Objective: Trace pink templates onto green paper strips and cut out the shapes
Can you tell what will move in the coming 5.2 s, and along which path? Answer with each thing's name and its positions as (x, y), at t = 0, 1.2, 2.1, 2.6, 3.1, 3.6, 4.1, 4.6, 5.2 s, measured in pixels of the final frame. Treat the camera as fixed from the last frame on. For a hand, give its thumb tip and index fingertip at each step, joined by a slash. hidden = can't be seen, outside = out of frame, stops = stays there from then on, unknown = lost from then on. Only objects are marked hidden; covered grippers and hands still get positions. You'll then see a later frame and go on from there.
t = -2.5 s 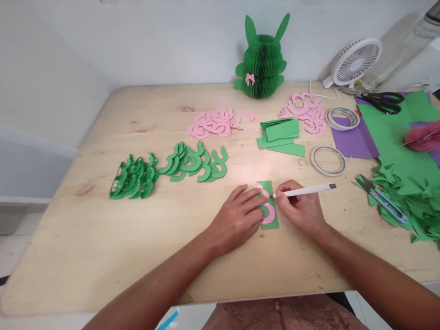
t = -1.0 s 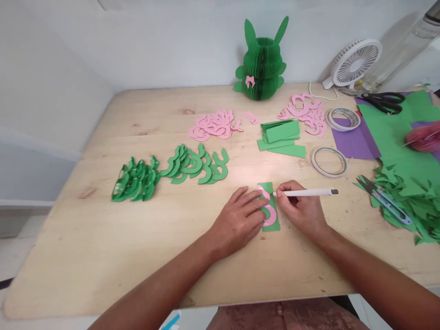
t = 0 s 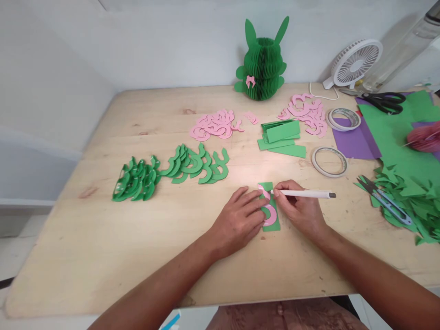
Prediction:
white pen: (303, 193) (302, 191) (302, 191) (303, 191) (304, 192) (304, 192) (305, 191) (307, 191) (300, 204)
right hand: (276, 193)/(275, 196) (275, 191)/(274, 195) (275, 191)/(274, 195) (277, 191)/(276, 195) (277, 192)/(276, 195) (278, 192)/(278, 197) (278, 193)/(278, 197) (279, 192)/(279, 196) (276, 195)/(268, 191)

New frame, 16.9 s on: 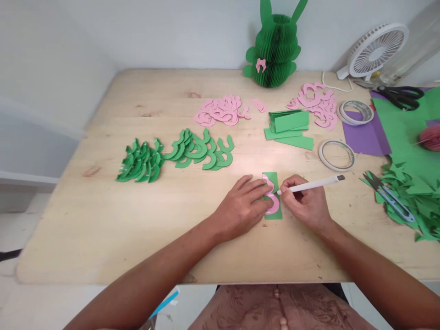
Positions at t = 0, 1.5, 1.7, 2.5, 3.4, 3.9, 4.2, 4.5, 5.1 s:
white pen: (310, 185) (322, 191) (316, 192) (313, 193) (314, 193) stops
right hand: (283, 190)/(284, 195) (290, 190)/(290, 193) (286, 192)/(286, 196) (284, 192)/(285, 198) (285, 193)/(286, 198) (286, 194)/(287, 199) (287, 195)/(288, 200) (288, 195)/(288, 201) (289, 197)/(289, 202)

